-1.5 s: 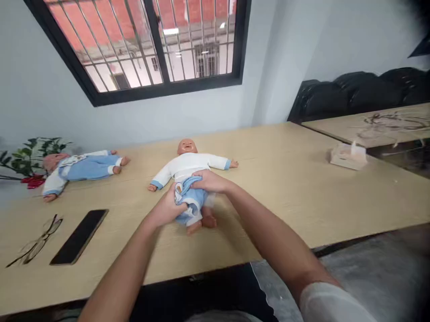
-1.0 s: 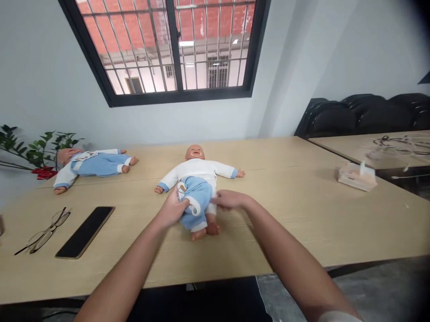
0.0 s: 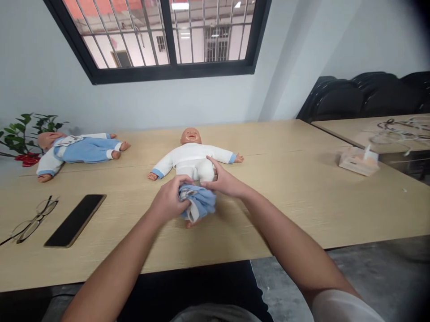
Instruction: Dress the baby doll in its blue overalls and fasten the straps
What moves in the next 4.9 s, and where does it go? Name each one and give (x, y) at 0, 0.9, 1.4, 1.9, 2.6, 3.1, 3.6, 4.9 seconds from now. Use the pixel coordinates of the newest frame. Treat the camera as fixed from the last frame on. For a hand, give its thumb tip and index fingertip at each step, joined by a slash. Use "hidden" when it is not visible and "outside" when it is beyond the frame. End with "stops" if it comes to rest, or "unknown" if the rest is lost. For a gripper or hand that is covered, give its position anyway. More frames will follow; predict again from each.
baby doll in white shirt: (194, 168) (196, 168) (199, 167) (197, 167) (200, 169) (201, 171) (198, 172) (205, 187)
blue doll overalls: (198, 201) (197, 190) (200, 186) (198, 183) (201, 179) (203, 185) (202, 184) (213, 191)
left hand: (187, 196)/(192, 181) (187, 188)/(192, 178) (189, 186)/(192, 176) (191, 185)/(186, 178) (213, 205)/(211, 195) (186, 176)/(184, 172) (186, 178)/(187, 178) (177, 179)/(179, 179)
right hand: (200, 184)/(207, 155) (200, 171)/(212, 156) (204, 167)/(215, 155) (208, 164)/(206, 157) (219, 158)/(218, 164) (214, 176)/(214, 160) (209, 234)/(207, 219) (241, 261)/(247, 256)

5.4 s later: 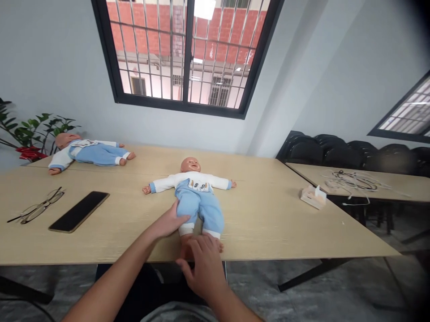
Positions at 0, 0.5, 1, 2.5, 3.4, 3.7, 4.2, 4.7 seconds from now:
baby doll in white shirt: (196, 196) (190, 195) (187, 196) (190, 200) (186, 202) stops
blue doll overalls: (198, 204) (188, 203) stops
left hand: (188, 213)/(184, 197) (189, 242)/(189, 228) (174, 245)/(177, 235) (207, 283)/(204, 266) (178, 179)/(177, 177) (176, 182)/(178, 180) (169, 178)/(170, 171) (168, 180)/(171, 181)
right hand: (186, 252)/(189, 245) (203, 204)/(200, 204) (208, 205)/(207, 208) (207, 192)/(206, 189) (187, 181)/(187, 174) (184, 179)/(182, 175) (178, 182)/(178, 180) unknown

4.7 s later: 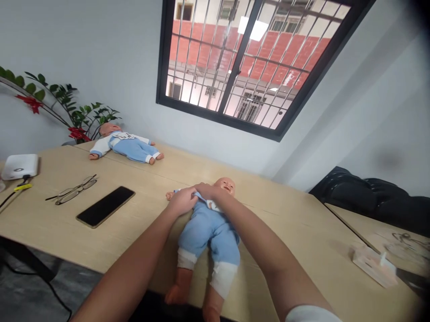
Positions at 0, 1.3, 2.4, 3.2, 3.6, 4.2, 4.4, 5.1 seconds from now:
baby doll in white shirt: (211, 224) (218, 234) (215, 232) (215, 234) (215, 237) (219, 239) (220, 241) (217, 244)
blue doll overalls: (210, 229) (215, 241) (212, 242) (212, 242) (211, 246) (214, 248) (214, 252) (210, 258)
left hand: (195, 196)/(197, 197) (198, 195)/(202, 192) (203, 210)/(204, 190) (190, 201)/(187, 199) unknown

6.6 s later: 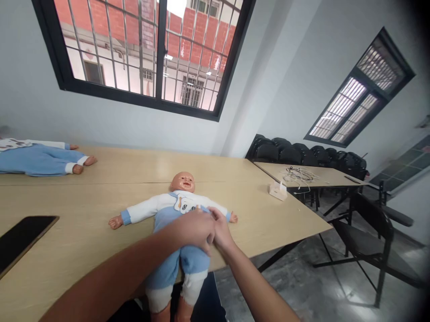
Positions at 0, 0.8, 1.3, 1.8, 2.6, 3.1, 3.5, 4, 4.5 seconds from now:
baby doll in white shirt: (180, 228) (187, 227) stops
right hand: (204, 213)/(204, 209) (211, 212)/(211, 217) (215, 227)/(212, 227) (220, 220)/(214, 218) (238, 224)/(240, 213) (215, 212)/(211, 197) (216, 206)/(210, 207) (220, 201)/(215, 201) (220, 204)/(219, 210)

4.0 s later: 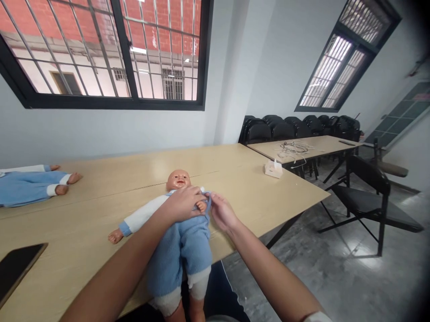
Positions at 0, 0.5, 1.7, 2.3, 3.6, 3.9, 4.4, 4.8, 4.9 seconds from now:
baby doll in white shirt: (179, 228) (180, 228) (185, 221) (189, 225) (191, 221) (188, 213) (180, 195) (183, 197) (183, 199)
blue doll overalls: (179, 241) (179, 243) (185, 234) (191, 238) (192, 231) (189, 222) (182, 200) stops
left hand: (203, 213)/(207, 202) (205, 213)/(209, 208) (192, 181)/(193, 174) (213, 206)/(217, 199) (177, 289)/(177, 270) (178, 268)/(176, 249) (171, 242)/(169, 243) (171, 236)/(171, 235) (172, 239)/(174, 238)
right hand: (210, 193)/(206, 194) (211, 196)/(212, 202) (201, 191)/(204, 194) (219, 192)/(208, 195) (207, 264)/(199, 243) (199, 236)/(189, 222) (190, 270)/(181, 259) (192, 265)/(185, 261) (194, 262)/(184, 255)

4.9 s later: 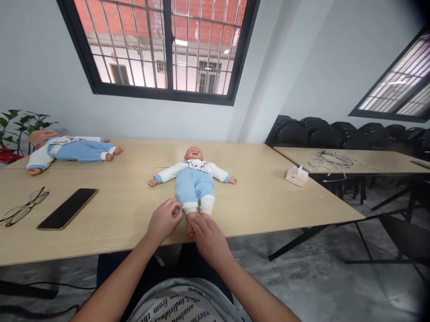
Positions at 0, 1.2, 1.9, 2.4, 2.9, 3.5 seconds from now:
left hand: (181, 209)/(182, 209) (189, 222)/(190, 221) (205, 230)/(206, 225) (205, 231)/(205, 228) (203, 231)/(204, 227) (193, 217)/(188, 201)
right hand: (193, 230)/(187, 222) (202, 221)/(200, 215) (212, 221)/(210, 223) (200, 217)/(202, 218) (213, 221)/(212, 226) (198, 209)/(190, 197)

